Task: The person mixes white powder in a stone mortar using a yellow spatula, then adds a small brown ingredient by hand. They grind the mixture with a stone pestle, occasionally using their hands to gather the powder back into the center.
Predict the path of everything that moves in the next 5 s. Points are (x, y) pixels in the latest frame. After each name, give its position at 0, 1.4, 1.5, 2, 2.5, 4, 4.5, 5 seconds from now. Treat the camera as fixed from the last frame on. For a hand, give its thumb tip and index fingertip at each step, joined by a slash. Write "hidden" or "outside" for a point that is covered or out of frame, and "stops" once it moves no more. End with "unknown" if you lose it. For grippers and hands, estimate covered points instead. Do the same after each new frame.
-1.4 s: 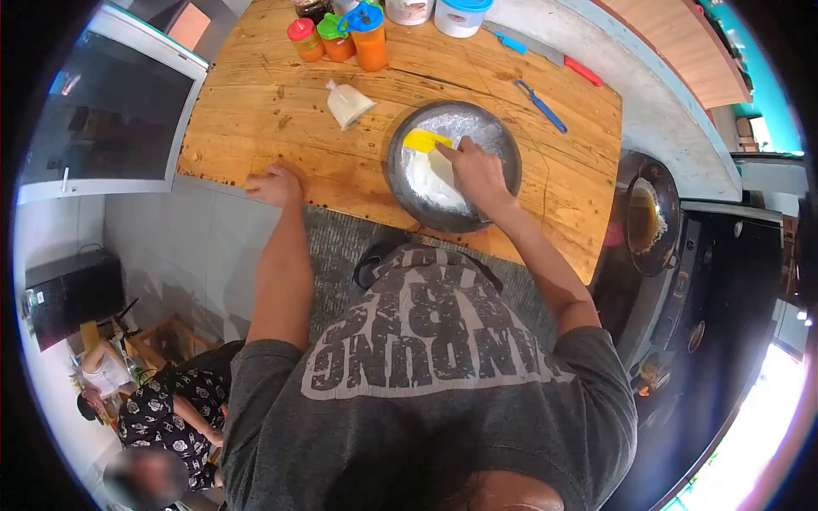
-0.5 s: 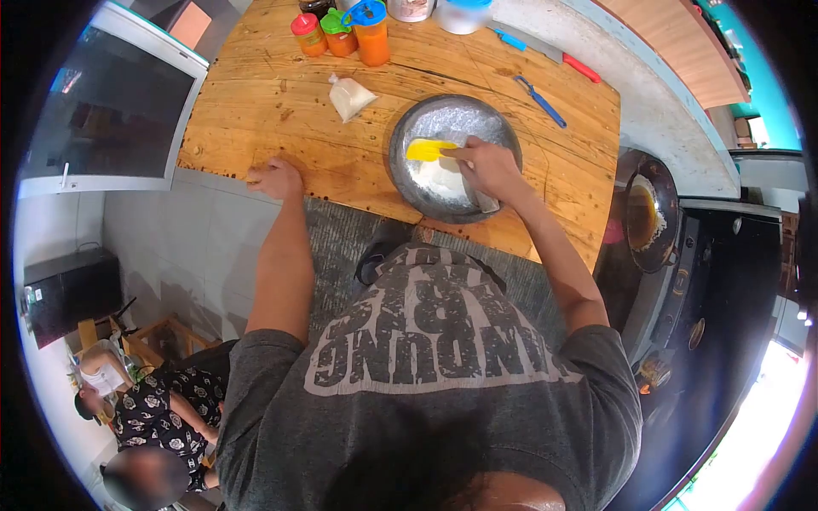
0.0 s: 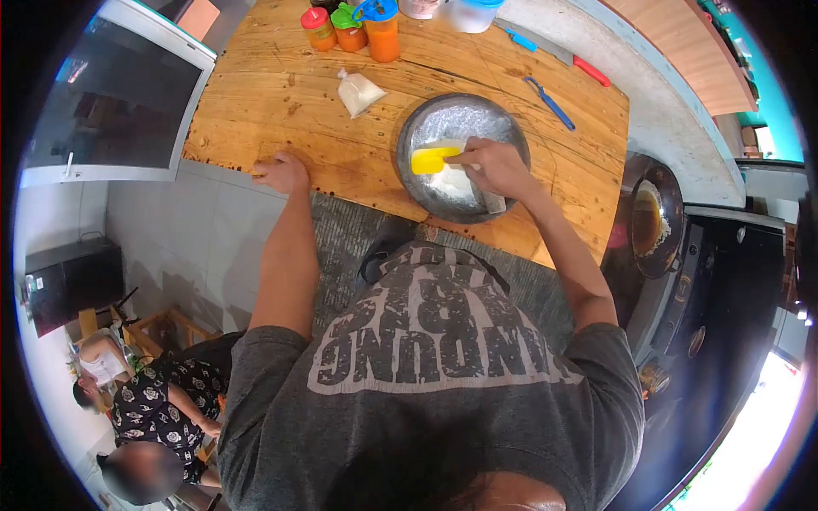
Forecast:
yellow plastic spatula: (447, 156) (467, 161) (474, 150) (474, 154) (465, 167) (457, 143) (461, 134) (465, 132)
right hand: (474, 169)/(455, 161) (486, 165)/(472, 166) (493, 155)/(480, 154) (493, 151)/(477, 152) (483, 157)/(468, 161) (476, 143)/(460, 143) (481, 138)/(466, 133) (485, 141)/(473, 132)

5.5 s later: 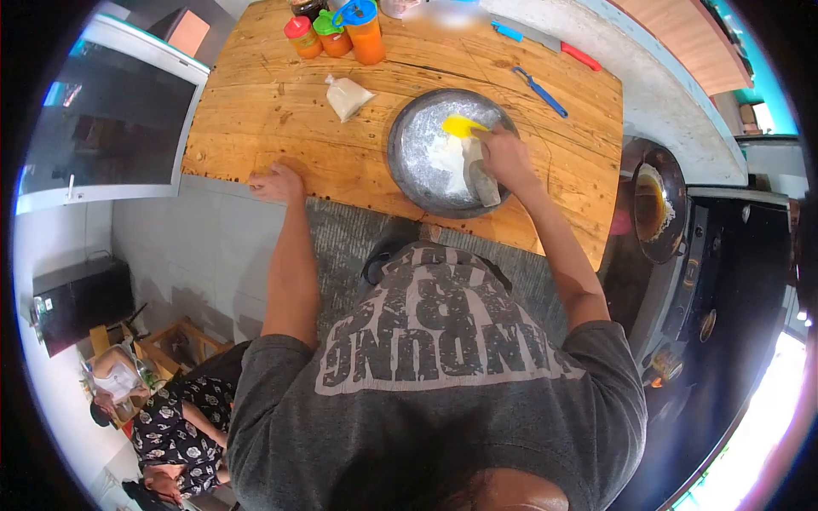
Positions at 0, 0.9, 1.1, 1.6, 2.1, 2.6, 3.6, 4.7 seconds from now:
yellow plastic spatula: (473, 128) (479, 138) (499, 125) (506, 143) (508, 159) (507, 189) (512, 156) (524, 189)
grey stone pestle: (484, 183) (481, 174) (481, 172) (481, 171) (446, 156) (427, 128) stops
left hand: (271, 166)/(252, 176) (478, 224)/(509, 208) (482, 211)/(509, 198) (489, 201)/(510, 196) (451, 183)/(473, 174) (433, 144)/(441, 116) stops
right hand: (486, 148)/(476, 133) (483, 153)/(480, 142) (497, 142)/(496, 133) (503, 154)/(504, 149) (507, 171)/(505, 164) (511, 204)/(505, 194) (521, 172)/(514, 160) (527, 198)/(522, 186)

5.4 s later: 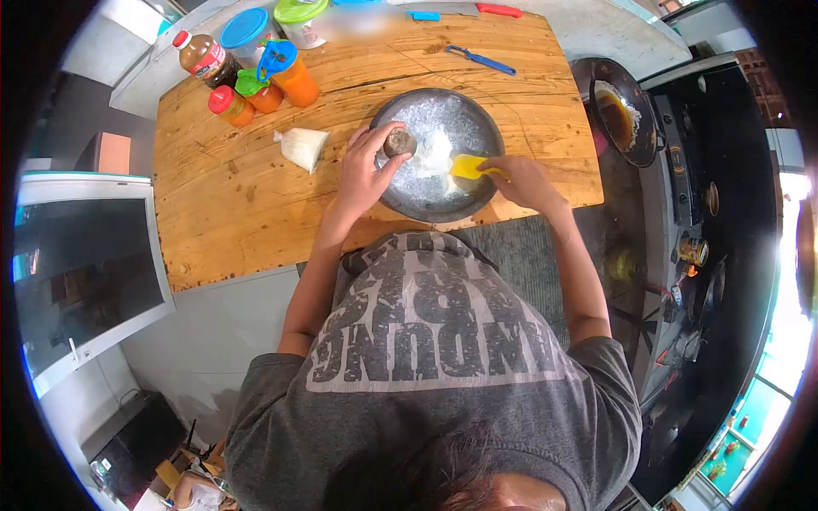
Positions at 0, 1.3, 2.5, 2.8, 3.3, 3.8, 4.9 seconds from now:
yellow plastic spatula: (486, 167) (465, 190) (449, 192) (499, 195) (511, 191) (491, 164) (486, 106)
grey stone pestle: (399, 144) (401, 146) (405, 144) (408, 144) (417, 145) (416, 148) (397, 142)
left hand: (410, 156)/(404, 127) (412, 158)/(407, 130) (414, 158)/(409, 129) (419, 156)/(414, 127) (425, 157)/(421, 128) (425, 160)/(420, 131) (408, 153)/(402, 123)
right hand: (496, 177)/(487, 168) (479, 201)/(471, 192) (462, 206)/(452, 196) (511, 199)/(501, 191) (516, 195)/(505, 188) (495, 172)/(486, 164) (495, 110)/(479, 96)

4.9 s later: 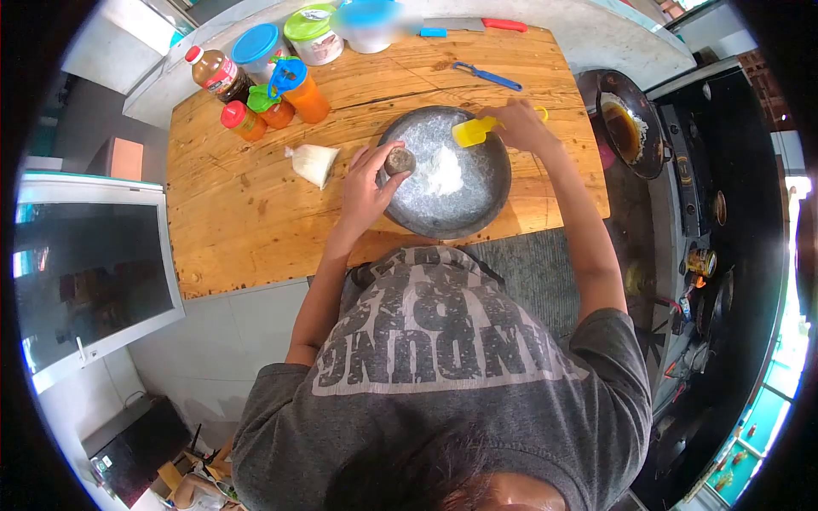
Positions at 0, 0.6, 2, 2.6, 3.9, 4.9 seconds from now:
yellow plastic spatula: (487, 125) (455, 118) (517, 150) stops
grey stone pestle: (399, 162) (396, 162) (430, 190) (450, 184) (437, 163) (437, 154)
left hand: (409, 173)/(403, 145) (406, 175)/(399, 147) (430, 205)/(440, 178) (448, 221)/(461, 198) (222, 261)/(214, 279) (222, 259)/(211, 283)
right hand: (497, 128)/(480, 115) (460, 120)/(442, 120) (534, 150)/(548, 138) (473, 183)/(444, 183) (429, 167)/(441, 151) (425, 156)/(437, 141)

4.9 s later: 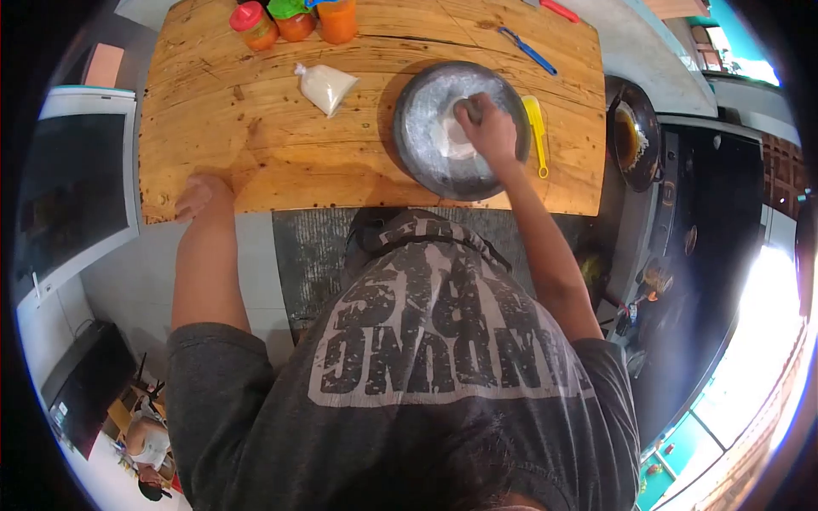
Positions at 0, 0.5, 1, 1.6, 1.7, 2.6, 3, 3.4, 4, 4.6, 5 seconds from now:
grey stone pestle: (470, 112) (470, 112) (461, 126) (477, 119) (464, 131) (473, 139) (463, 139) (459, 136) (474, 112) (457, 134) (460, 128)
right hand: (459, 111)/(474, 99) (459, 110)/(470, 97) (450, 127)/(461, 111) (466, 118)/(477, 108) (452, 136)/(469, 122) (465, 146)/(480, 133) (451, 146)/(469, 128) (447, 144)/(465, 132) (467, 108)/(481, 98) (447, 140)/(463, 125) (451, 133)/(466, 122)

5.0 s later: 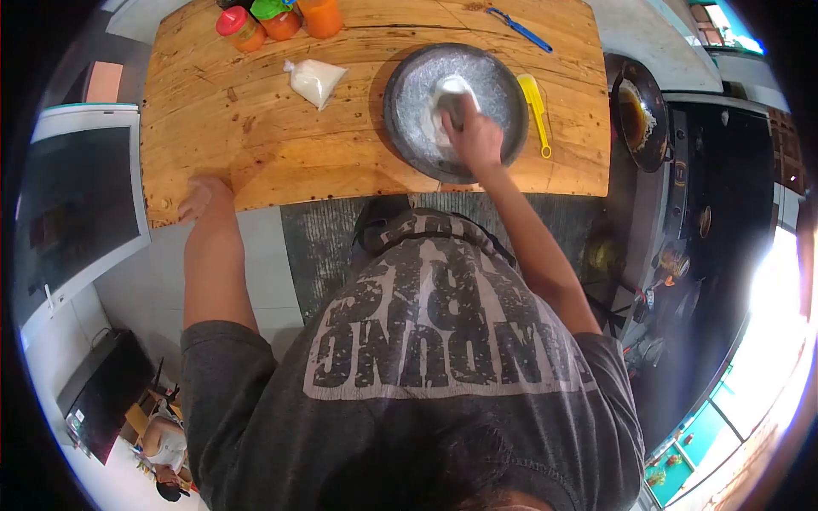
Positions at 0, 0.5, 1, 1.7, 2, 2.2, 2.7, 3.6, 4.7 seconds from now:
grey stone pestle: (452, 110) (466, 95) (487, 111) (472, 129) (476, 130) (477, 125) (447, 129) (450, 108) (455, 122)
right hand: (444, 116)/(458, 103) (460, 98)/(475, 86) (483, 114)/(492, 94) (469, 139)/(473, 119) (476, 147)/(482, 124) (467, 129)/(482, 113) (441, 140)/(442, 123) (441, 112)/(455, 101) (444, 127)/(456, 110)

